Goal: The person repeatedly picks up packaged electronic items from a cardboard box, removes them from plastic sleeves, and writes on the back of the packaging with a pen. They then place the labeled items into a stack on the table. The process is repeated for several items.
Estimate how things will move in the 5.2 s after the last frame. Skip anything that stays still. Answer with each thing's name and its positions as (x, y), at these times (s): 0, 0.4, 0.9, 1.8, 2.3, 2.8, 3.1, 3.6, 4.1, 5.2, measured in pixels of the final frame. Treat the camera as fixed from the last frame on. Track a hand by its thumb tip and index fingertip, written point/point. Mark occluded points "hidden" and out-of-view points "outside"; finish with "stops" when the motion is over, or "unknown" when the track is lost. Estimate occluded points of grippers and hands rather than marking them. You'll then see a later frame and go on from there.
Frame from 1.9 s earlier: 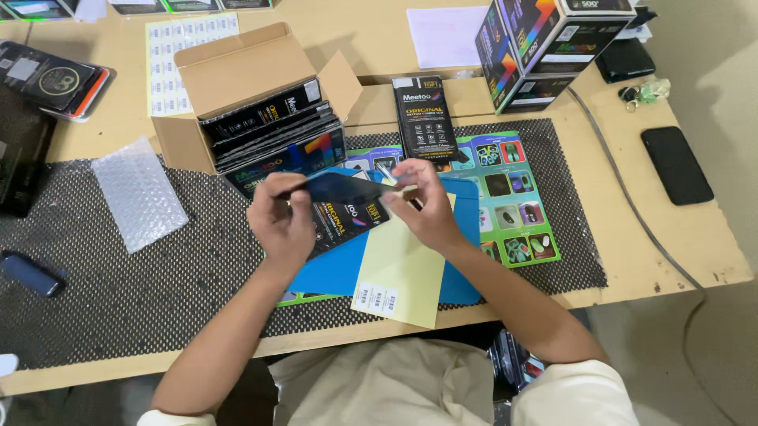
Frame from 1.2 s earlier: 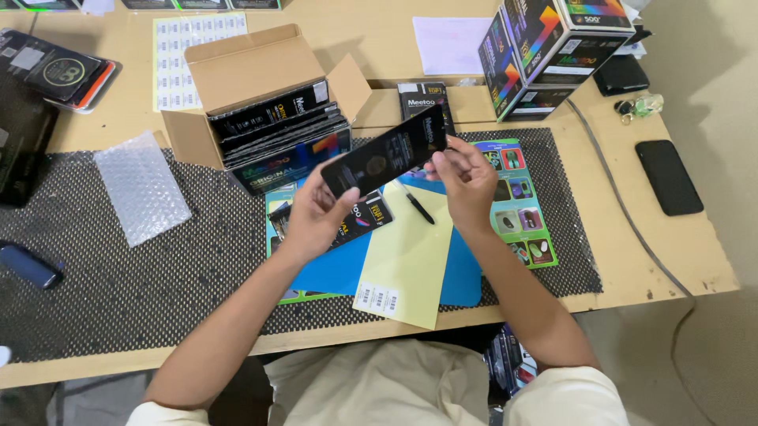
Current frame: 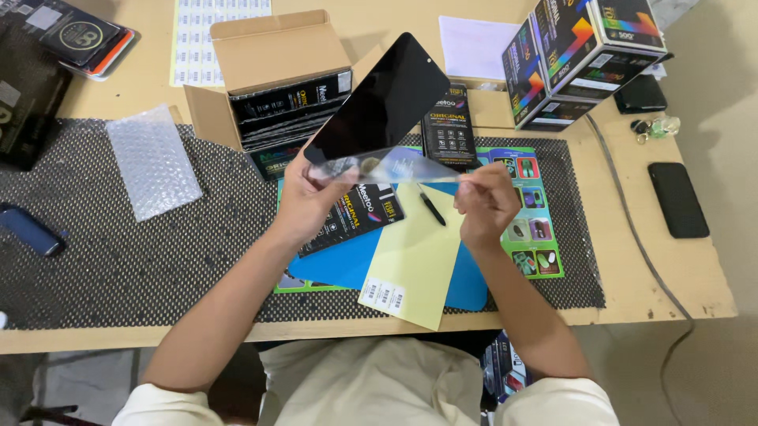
phone LCD screen with protective film: (377, 104) (384, 117) (372, 106) (400, 204) (410, 178) (394, 158) (394, 156) (404, 157) (396, 150) (410, 215)
left hand: (357, 175)/(347, 138) (355, 188)/(347, 142) (347, 175)/(335, 127) (365, 175)/(383, 184) (354, 172)/(371, 174) (347, 160)/(367, 155) (349, 165)/(373, 156) (360, 168)/(379, 155) (343, 162)/(366, 154) (390, 231)/(409, 218)
right hand: (464, 184)/(459, 179) (478, 179)/(470, 175) (448, 194)/(446, 190) (475, 167)/(474, 175) (478, 169)/(479, 177) (476, 155)/(476, 159) (391, 217)/(385, 186) (382, 222)/(369, 189) (452, 167)/(450, 127) (434, 178)/(441, 181)

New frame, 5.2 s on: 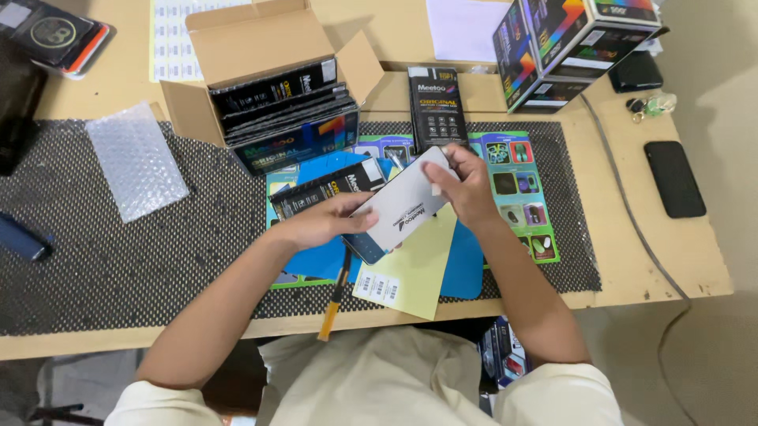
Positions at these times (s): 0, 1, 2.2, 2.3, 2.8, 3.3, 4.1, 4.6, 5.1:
phone LCD screen with protective film: (400, 204) (381, 147) (378, 144) (378, 146) (379, 147) (390, 161) (390, 178) (344, 171) (361, 180)
pen with black grip: (418, 198) (418, 198) (418, 198) (418, 198) (418, 198) (418, 198) (418, 198) (411, 187) (461, 152)
yellow sticker backing sheet: (409, 260) (409, 260) (407, 236) (409, 237) (399, 252) stops
small white label sticker: (364, 283) (364, 283) (371, 283) (379, 272) (398, 248) (401, 186) (388, 187) (350, 174) (366, 177)
left hand: (380, 221)/(400, 207) (369, 203)/(372, 166) (367, 195)/(371, 168) (367, 193)/(371, 167) (369, 192)/(375, 171) (383, 207)/(387, 189) (382, 201)/(383, 209) (328, 159)/(335, 140) (354, 180)/(357, 162)
right hand: (424, 165)/(432, 168) (369, 283)/(368, 274) (375, 281)/(383, 276) (379, 271)/(380, 256) (403, 246)/(379, 240) (408, 192)/(414, 185) (407, 181)/(407, 164) (414, 192)/(437, 199) (422, 168)/(425, 160)

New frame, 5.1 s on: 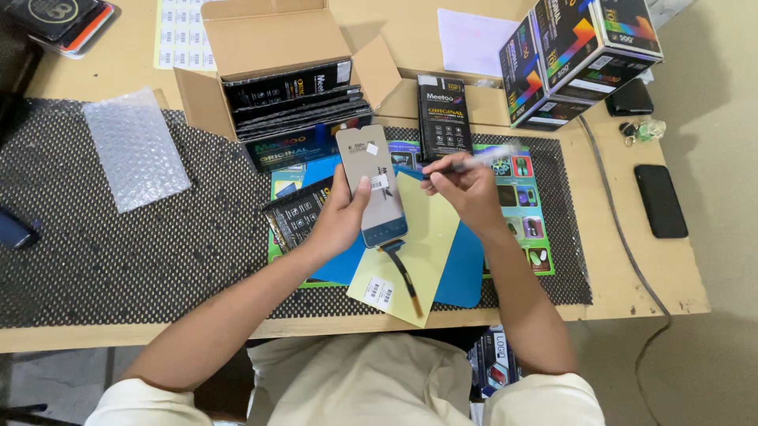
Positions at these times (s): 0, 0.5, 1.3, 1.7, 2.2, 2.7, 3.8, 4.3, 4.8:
phone LCD screen with protective film: (372, 185) (377, 196) (378, 196) (379, 197) (379, 196) (380, 196) (418, 187) (451, 141) (440, 145)
black Meetoo packaging sleeve: (301, 214) (301, 214) (301, 214) (301, 214) (301, 214) (301, 214) (365, 195) (362, 192) (362, 184)
pen with black grip: (471, 163) (446, 196) (447, 195) (447, 194) (446, 194) (446, 198) (479, 195) stops
small white label sticker: (377, 182) (380, 195) (381, 196) (381, 196) (382, 195) (381, 195) (416, 190) (453, 144) (439, 150)
left hand: (365, 184)/(368, 166) (377, 204)/(370, 184) (380, 202)/(365, 176) (379, 203)/(368, 179) (379, 204)/(369, 177) (377, 202)/(371, 176) (375, 185)/(368, 177) (376, 227)/(353, 159) (387, 207)/(364, 132)
right hand: (431, 176)/(434, 169) (396, 187)/(411, 193) (395, 183)/(411, 195) (396, 183)/(411, 195) (399, 184)/(413, 195) (405, 185)/(415, 199) (449, 162)/(454, 136) (490, 142)/(507, 128) (479, 149)/(497, 132)

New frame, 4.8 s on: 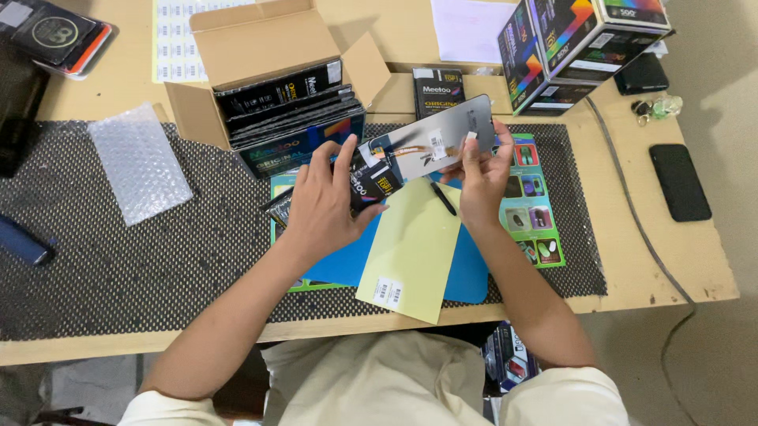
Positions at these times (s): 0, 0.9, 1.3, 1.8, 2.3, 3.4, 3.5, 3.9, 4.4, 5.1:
phone LCD screen with protective film: (436, 140) (409, 154) hidden hidden hidden hidden hidden hidden hidden hidden
black Meetoo packaging sleeve: (349, 187) (344, 181) (363, 178) (322, 144) (292, 100) hidden hidden hidden hidden hidden
black Meetoo packaging sleeve: (439, 92) (439, 92) (439, 92) (439, 92) (441, 112) (458, 88) (433, 101) (362, 180) (374, 189) (362, 192)
left hand: (383, 207)/(353, 133) (376, 208)/(350, 138) (374, 198)/(361, 142) (275, 147)/(280, 138) (263, 120)/(279, 97) (323, 151)/(307, 115) (352, 180)/(334, 127) (386, 218)/(320, 151) (375, 210)/(388, 182) (378, 220)/(374, 172)
right hand: (476, 142)/(495, 123) (433, 166)/(445, 141) (406, 184)/(405, 168) (464, 144)/(474, 129) (463, 141)/(478, 122) (466, 145)/(488, 122) (440, 161)/(459, 146) (370, 250)/(382, 209) (413, 184)/(407, 187) (526, 130)/(508, 139)

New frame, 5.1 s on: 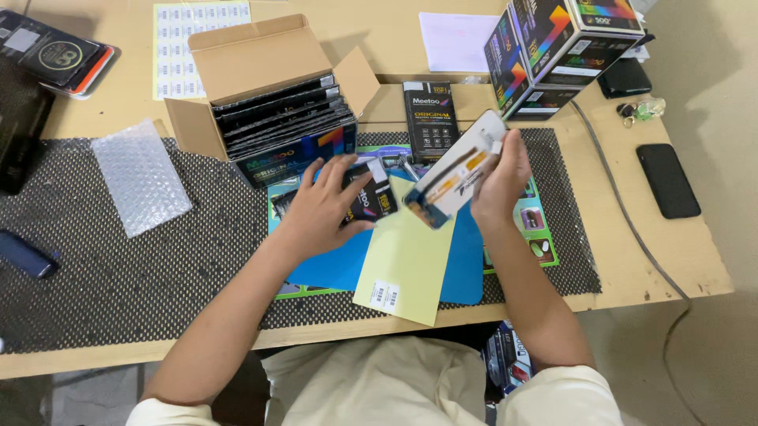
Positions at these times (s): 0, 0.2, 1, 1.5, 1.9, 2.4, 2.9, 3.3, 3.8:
phone LCD screen with protective film: (456, 169) (417, 200) (415, 136) (412, 131) (399, 141) (398, 142) (462, 103) (461, 103) (405, 131)
black Meetoo packaging sleeve: (355, 196) (322, 202) stops
left hand: (374, 225)/(368, 179) (384, 215)/(398, 207) (392, 225)/(393, 205) (377, 203)/(395, 215) (383, 209)/(391, 218) (389, 214)/(391, 203) (385, 218)/(387, 191) (395, 234)/(399, 224) (386, 221)/(388, 209)
right hand: (513, 134)/(497, 144) (460, 152)/(445, 171) (406, 200)/(405, 188) (411, 194)/(405, 180) (406, 194)/(398, 178) (401, 196)/(396, 179) (455, 156)/(453, 141) (458, 148)/(457, 134) (405, 189)/(407, 172)

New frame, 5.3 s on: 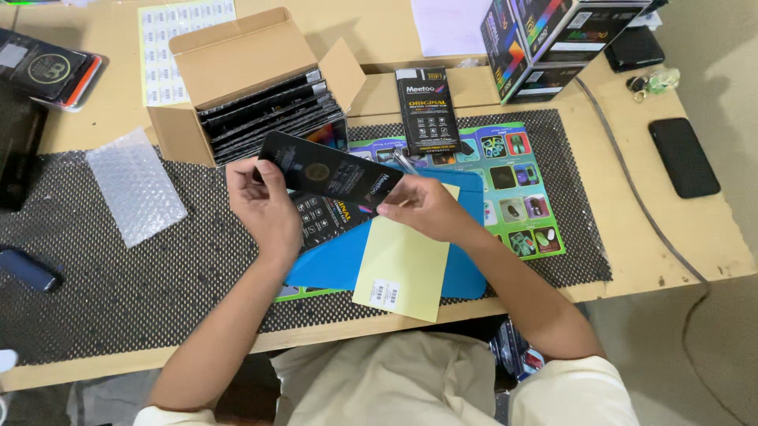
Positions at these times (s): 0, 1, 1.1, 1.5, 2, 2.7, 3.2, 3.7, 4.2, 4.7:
phone LCD screen with protective film: (330, 169) (388, 154) (367, 142) (305, 82) (344, 139) (367, 159) (373, 194) (379, 182) (369, 154) (372, 153)
left hand: (256, 162)/(262, 164) (361, 200)/(366, 177) (356, 189)/(354, 162) (308, 158)/(292, 130) (309, 198)/(304, 171) (329, 198)/(334, 140) (328, 182)/(348, 171) (321, 172)/(338, 176) (312, 157)/(334, 155) (320, 165)/(343, 146)
right hand: (382, 213)/(384, 202) (404, 166)/(409, 166) (389, 184)/(391, 184) (421, 167)/(424, 166) (426, 193)/(430, 187) (438, 161)/(438, 159) (439, 157)/(435, 154) (446, 155)/(443, 151) (443, 149)/(443, 145) (435, 153)/(430, 142)

